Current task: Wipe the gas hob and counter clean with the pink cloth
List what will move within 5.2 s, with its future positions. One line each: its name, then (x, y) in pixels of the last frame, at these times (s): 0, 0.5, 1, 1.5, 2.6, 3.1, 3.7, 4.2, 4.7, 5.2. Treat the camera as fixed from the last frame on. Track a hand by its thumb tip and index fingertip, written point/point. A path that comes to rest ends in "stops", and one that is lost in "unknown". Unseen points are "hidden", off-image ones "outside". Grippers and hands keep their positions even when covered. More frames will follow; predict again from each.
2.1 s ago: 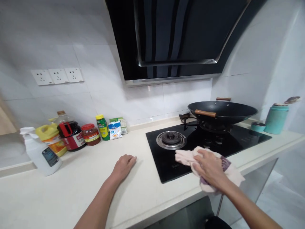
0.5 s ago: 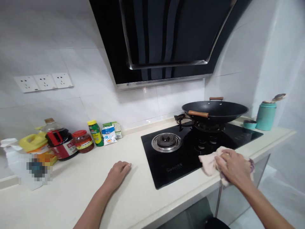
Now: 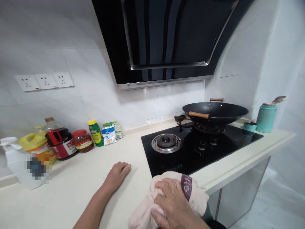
pink cloth with purple stripe: (169, 198) (206, 175) (220, 163) (188, 162) (165, 161) (153, 154) (163, 184) (172, 171) (153, 166) (147, 153)
left hand: (130, 165)/(130, 170) (131, 165)/(130, 171) (132, 166)/(131, 170) (132, 167)/(132, 170) (134, 169)/(134, 172) (134, 169)/(135, 171) (131, 167)/(131, 172) (133, 168)/(133, 171) (134, 168)/(134, 168) (134, 168)/(134, 163)
right hand: (155, 211)/(159, 206) (194, 164)/(195, 167) (205, 152)/(207, 152) (175, 160)/(175, 158) (150, 162)/(150, 158) (141, 155)/(143, 151) (150, 191)/(149, 183) (161, 174)/(159, 167) (142, 168)/(143, 164) (137, 153)/(140, 150)

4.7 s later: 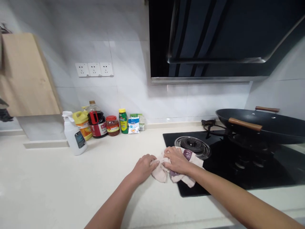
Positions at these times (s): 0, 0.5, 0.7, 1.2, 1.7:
pink cloth with purple stripe: (176, 165) (169, 150) (169, 152) (180, 194) (176, 178)
right hand: (164, 164)/(166, 161) (160, 147)/(162, 145) (159, 151)/(161, 147) (168, 200)/(169, 189) (164, 180)/(165, 172)

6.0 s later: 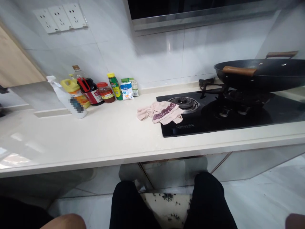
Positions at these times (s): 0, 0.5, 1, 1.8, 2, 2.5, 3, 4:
pink cloth with purple stripe: (161, 113) (161, 113) (161, 113) (160, 112) (160, 111) (159, 113) (157, 133) (154, 106)

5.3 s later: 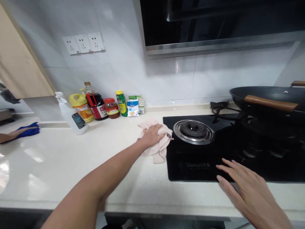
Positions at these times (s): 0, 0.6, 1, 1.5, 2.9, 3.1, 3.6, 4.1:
pink cloth with purple stripe: (156, 139) (132, 133) (106, 164) (103, 182) (141, 199) (116, 196) (62, 193) (149, 205)
left hand: (164, 133)/(162, 126) (137, 127)/(133, 123) (115, 154)/(115, 145) (114, 171)/(116, 157) (155, 203)/(157, 177) (123, 194)/(128, 173) (60, 189)/(65, 175) (164, 218)/(158, 195)

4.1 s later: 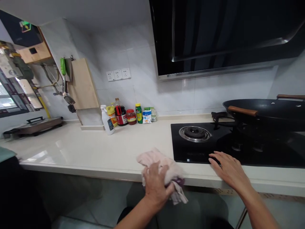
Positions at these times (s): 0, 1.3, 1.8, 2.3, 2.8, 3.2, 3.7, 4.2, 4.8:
pink cloth with purple stripe: (162, 173) (172, 176) (245, 178) (217, 180) (192, 170) (187, 159) (184, 148) (180, 140) (197, 162)
left hand: (172, 181)/(168, 167) (155, 154)/(155, 151) (158, 155)/(158, 154) (160, 158)/(160, 155) (170, 150)/(169, 143) (171, 140)/(171, 138) (169, 146)/(173, 139) (171, 147)/(174, 139) (168, 141)/(170, 145)
right hand: (211, 160)/(210, 156) (172, 183)/(169, 169) (251, 172)/(249, 165) (205, 167)/(204, 156) (175, 153)/(177, 146) (175, 141)/(177, 137) (172, 130)/(177, 128) (174, 124)/(178, 122) (184, 141)/(184, 140)

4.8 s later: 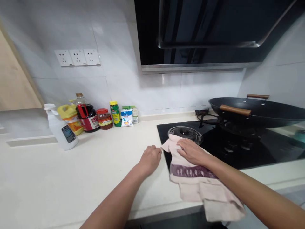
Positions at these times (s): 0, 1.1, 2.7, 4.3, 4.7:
pink cloth with purple stripe: (195, 176) (207, 147) (171, 132) hidden (201, 130)
left hand: (158, 153)/(161, 156) (161, 156)/(162, 155) stops
right hand: (178, 150)/(177, 147) (194, 126)/(194, 126) (160, 133)/(167, 136) unknown

